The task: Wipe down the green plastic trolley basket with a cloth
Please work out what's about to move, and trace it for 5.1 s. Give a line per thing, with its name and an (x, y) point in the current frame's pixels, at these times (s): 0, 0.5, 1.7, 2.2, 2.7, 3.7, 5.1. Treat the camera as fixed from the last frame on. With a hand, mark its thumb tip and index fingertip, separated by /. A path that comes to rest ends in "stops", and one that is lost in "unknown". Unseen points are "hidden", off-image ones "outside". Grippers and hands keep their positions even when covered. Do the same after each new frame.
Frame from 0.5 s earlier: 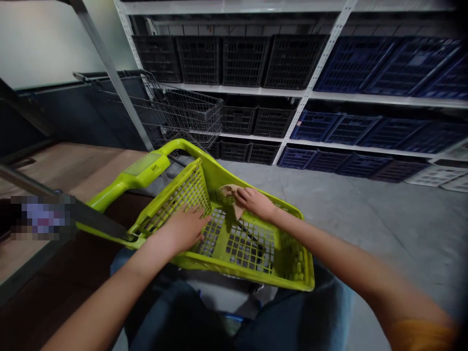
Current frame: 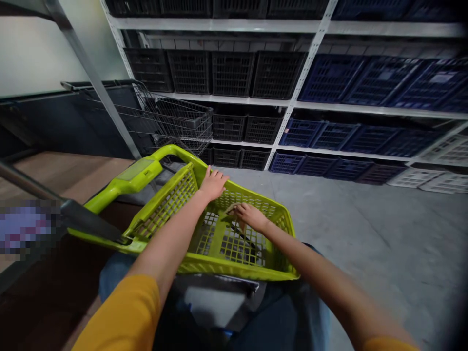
small beige cloth: (235, 213) (242, 229) (248, 221) (244, 215) (257, 220) (255, 228) (221, 218)
left hand: (226, 188)/(229, 178) (225, 191)/(227, 186) (223, 191)/(229, 183) (223, 193)/(229, 184) (223, 192)/(229, 183) (206, 183)/(214, 174) (210, 184)/(217, 176)
right hand: (241, 215)/(238, 213) (245, 231)/(246, 231) (252, 222)/(252, 220) (253, 223)/(251, 219) (260, 227)/(262, 226) (257, 234)/(256, 235) (226, 226)/(222, 224)

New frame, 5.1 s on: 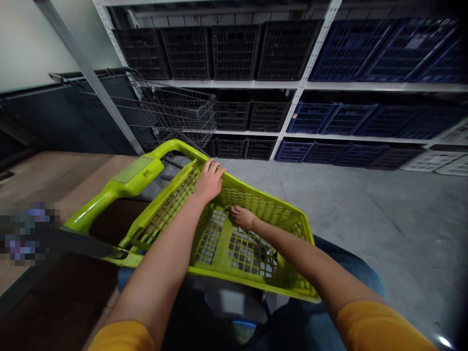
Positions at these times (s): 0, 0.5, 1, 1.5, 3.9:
green plastic shopping trolley: (212, 224) (211, 223) (210, 218) (211, 218) (215, 212)
small beige cloth: (230, 213) (222, 209) (247, 227) (282, 253) hidden
left hand: (220, 179)/(226, 170) (217, 180)/(226, 170) (225, 182)/(228, 170) (246, 198)/(256, 186) (244, 192)/(256, 184)
right hand: (236, 221)/(232, 219) (223, 214)/(222, 213) unknown

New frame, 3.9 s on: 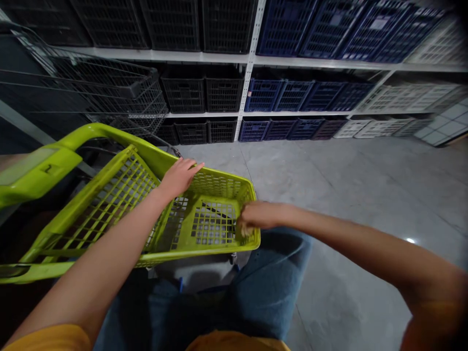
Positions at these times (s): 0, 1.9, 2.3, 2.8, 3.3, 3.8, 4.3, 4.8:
green plastic shopping trolley: (162, 200) (160, 199) (160, 199) (157, 202) (153, 204) (150, 202) (153, 195) (63, 245)
small beige cloth: hidden (234, 224) (246, 193) (245, 183) (251, 214) (227, 213) (233, 189) (159, 214)
left hand: (192, 175)/(204, 164) (194, 173)/(203, 162) (192, 172)/(202, 162) (204, 188)/(206, 175) (204, 239)/(196, 240) (208, 223)/(200, 223) (219, 200)/(216, 199) outside

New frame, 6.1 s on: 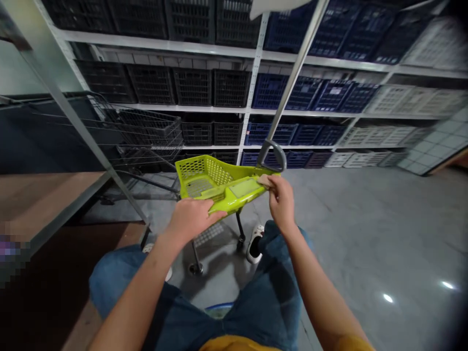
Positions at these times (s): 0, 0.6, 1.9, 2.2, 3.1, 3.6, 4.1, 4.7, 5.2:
small beige cloth: (265, 181) (250, 180) (253, 176) (224, 189) (246, 176) (234, 184) (241, 190) (279, 183) (284, 185)
right hand: (272, 190)/(269, 179) (255, 187)/(245, 181) (260, 176)/(250, 176) (233, 187)/(223, 189) (248, 177)/(241, 179) (243, 181)/(235, 183) (253, 200)/(241, 195) (280, 195)/(276, 187) (282, 195)/(284, 188)

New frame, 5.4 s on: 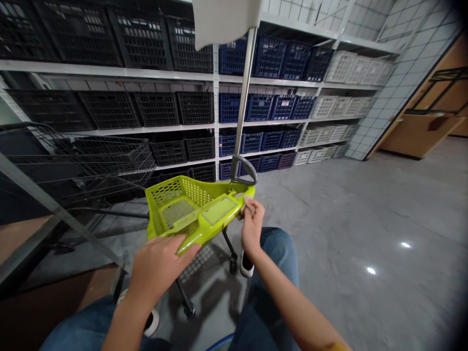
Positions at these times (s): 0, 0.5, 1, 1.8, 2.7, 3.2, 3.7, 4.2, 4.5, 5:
small beige cloth: (247, 205) (250, 196) (245, 194) (240, 206) (237, 211) (229, 216) (209, 215) (202, 218) (240, 189) (244, 199)
left hand: (194, 245)/(181, 250) (193, 245)/(182, 245) (195, 245)/(182, 245) (195, 244)/(182, 241) (189, 232)/(185, 245) (197, 233)/(194, 245) (196, 233)/(193, 246) stops
right hand: (246, 210)/(246, 198) (251, 203)/(246, 196) (245, 196)/(240, 196) (243, 216)/(243, 203) (241, 223)/(239, 209) (237, 225)/(229, 213) (217, 213)/(206, 215) (205, 213)/(200, 219) (243, 190)/(236, 191) (251, 202)/(241, 194)

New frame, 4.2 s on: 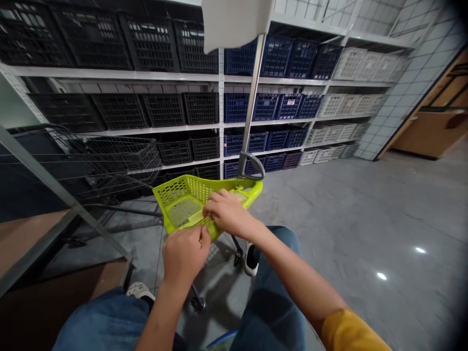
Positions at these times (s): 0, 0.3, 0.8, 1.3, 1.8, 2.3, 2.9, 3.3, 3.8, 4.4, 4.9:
green plastic shopping trolley: (199, 202) (197, 201) (198, 203) (198, 205) (200, 204) (199, 210) (202, 214) (205, 208) (199, 211) (180, 221) (178, 219)
small beige cloth: (209, 214) (246, 186) (249, 196) (241, 207) (238, 208) (235, 219) (238, 227) (247, 216) (250, 206) (248, 214) (235, 211)
left hand: (203, 229)/(199, 241) (203, 229)/(199, 242) (205, 230)/(200, 242) (196, 247)/(190, 236) (216, 239)/(205, 233) (226, 247)/(212, 245) (240, 249)/(222, 245) (208, 240)/(205, 228) (212, 237)/(205, 228) (221, 231)/(212, 225) (219, 226)/(217, 218)
right hand: (212, 208)/(207, 214) (249, 188)/(241, 188) (257, 199)/(246, 191) (244, 217)/(239, 201) (244, 211)/(233, 204) (241, 219)/(231, 218) (244, 224)/(234, 228) (251, 224)/(244, 218) (253, 209)/(248, 205) (249, 220)/(245, 214) (238, 222)/(233, 215)

